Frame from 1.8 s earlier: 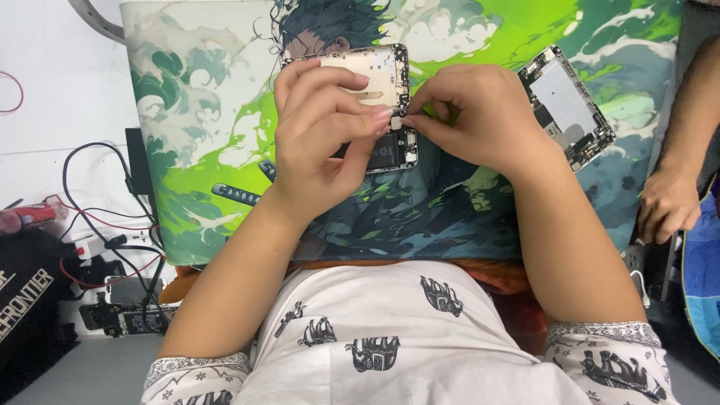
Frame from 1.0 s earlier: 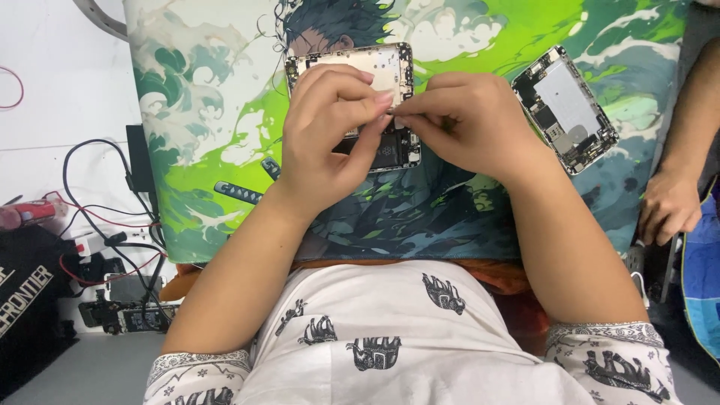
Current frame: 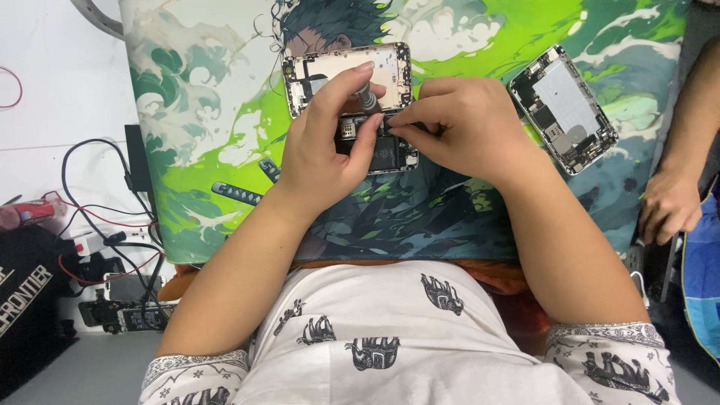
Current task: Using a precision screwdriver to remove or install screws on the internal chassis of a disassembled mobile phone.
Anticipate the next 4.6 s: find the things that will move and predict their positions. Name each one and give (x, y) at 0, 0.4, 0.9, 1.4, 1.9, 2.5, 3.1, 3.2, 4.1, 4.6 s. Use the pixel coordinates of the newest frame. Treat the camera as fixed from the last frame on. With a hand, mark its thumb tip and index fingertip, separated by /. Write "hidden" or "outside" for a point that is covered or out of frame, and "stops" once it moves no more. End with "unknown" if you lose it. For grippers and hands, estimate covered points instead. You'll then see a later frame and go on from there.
left hand: (378, 117)/(367, 75) (375, 114)/(361, 70) (373, 113)/(359, 69) (368, 110)/(353, 65) (374, 113)/(363, 69) (370, 115)/(355, 76) (371, 112)/(354, 67) (372, 113)/(355, 68) (375, 113)/(358, 74) (377, 115)/(365, 79)

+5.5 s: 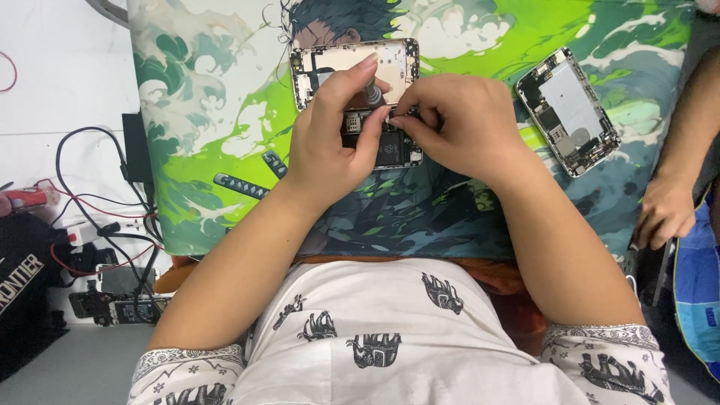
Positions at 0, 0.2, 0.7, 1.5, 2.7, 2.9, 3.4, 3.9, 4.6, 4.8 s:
gray precision screwdriver: (372, 94) (370, 94) (371, 106) (389, 113) stops
left hand: (384, 110)/(371, 67) (383, 109)/(368, 64) (387, 120)/(360, 84) (401, 121)/(395, 85) (401, 120)/(394, 82) (400, 122)/(394, 85) (400, 123)/(391, 87) (402, 126)/(391, 92) (398, 122)/(391, 85) (402, 123)/(396, 87)
right hand: (401, 117)/(405, 119) (398, 116)/(402, 118) (391, 119)/(401, 122) (402, 122)/(400, 120) (421, 124)/(434, 118) (420, 125)/(434, 117) (415, 124)/(420, 121) (405, 126)/(407, 132) (427, 123)/(439, 115) (425, 125)/(439, 117)

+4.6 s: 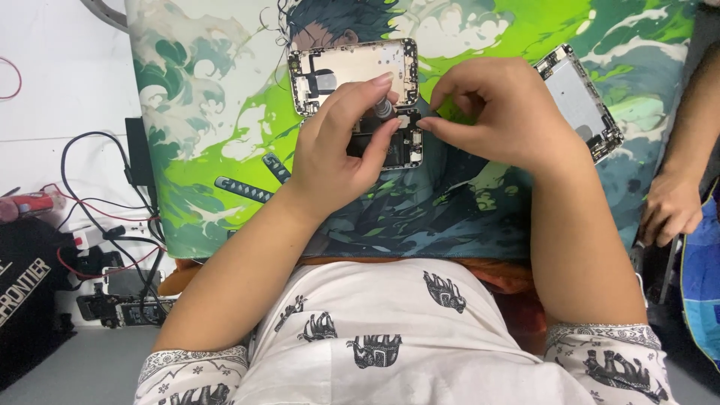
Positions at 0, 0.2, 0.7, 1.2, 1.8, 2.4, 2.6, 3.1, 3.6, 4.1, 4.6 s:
gray precision screwdriver: (384, 108) (388, 110) hidden hidden hidden (358, 86) (363, 86) (361, 83) (362, 81) (365, 82) (376, 101)
left hand: (396, 122)/(387, 86) (399, 123)/(393, 87) (400, 126)/(406, 106) (425, 150)/(410, 147) (399, 126)/(424, 129) (373, 101)/(354, 55) (374, 103)/(363, 57) (377, 102)/(360, 54) (375, 96)/(357, 48) (374, 99)/(361, 50) (385, 110)/(380, 78)
right hand: (426, 122)/(437, 114) (424, 124)/(438, 116) (425, 123)/(439, 117) (428, 122)/(438, 119) (434, 116)/(438, 118) (394, 124)/(389, 119) (395, 118)/(397, 119) (399, 117)/(399, 118) stops

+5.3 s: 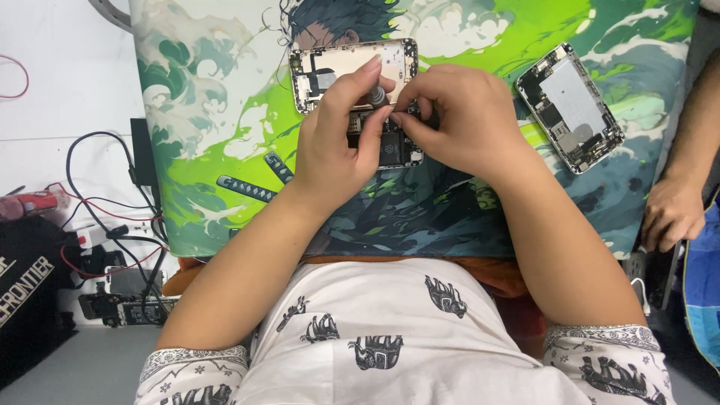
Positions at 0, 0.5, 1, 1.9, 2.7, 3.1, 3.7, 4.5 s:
left hand: (384, 108)/(375, 68) (385, 109)/(384, 80) (380, 109)/(367, 69) (380, 109)/(362, 64) (380, 106)/(365, 65) (388, 110)/(381, 78) (384, 109)/(376, 75) (384, 111)/(373, 78)

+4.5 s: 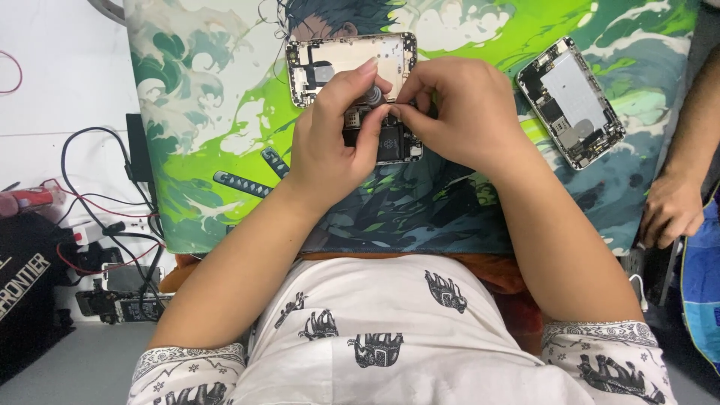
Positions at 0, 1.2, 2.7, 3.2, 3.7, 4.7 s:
gray precision screwdriver: (372, 94) (367, 87) hidden (339, 66) (342, 57) (351, 71)
left hand: (382, 106)/(371, 71) (379, 103)/(359, 60) (392, 110)/(389, 86) (356, 82)/(321, 36) (356, 71)/(328, 31) (370, 87)/(333, 49)
right hand: (402, 108)/(406, 110) (401, 108)/(408, 112) (411, 109)/(409, 110) (404, 102)/(410, 106) (400, 84)/(404, 88) (392, 93)/(396, 97)

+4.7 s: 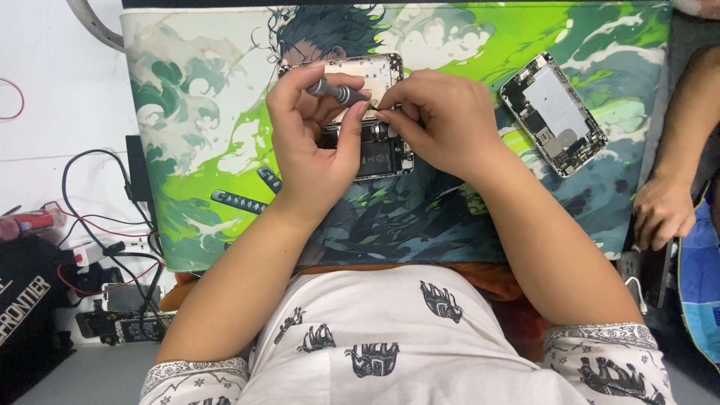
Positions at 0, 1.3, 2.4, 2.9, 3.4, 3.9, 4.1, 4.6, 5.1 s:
gray precision screwdriver: (341, 93) (307, 82) (351, 110) (386, 123) (389, 124) (395, 135) (399, 139) (409, 148) (405, 143)
left hand: (360, 107)/(323, 74) (324, 91)/(269, 57) (375, 125)/(344, 81) (402, 142)/(388, 100) (406, 145)/(394, 102) (410, 146)/(406, 113) (417, 160)/(426, 145) (399, 141)/(420, 143) (417, 158)/(407, 149)
right hand: (382, 110)/(386, 114) (398, 110)/(402, 97) (408, 123)/(426, 115) (408, 121)/(425, 113) (407, 121)/(425, 113) (410, 147)/(420, 121) (409, 154)/(421, 125) (403, 155)/(424, 125) (401, 161)/(425, 121)

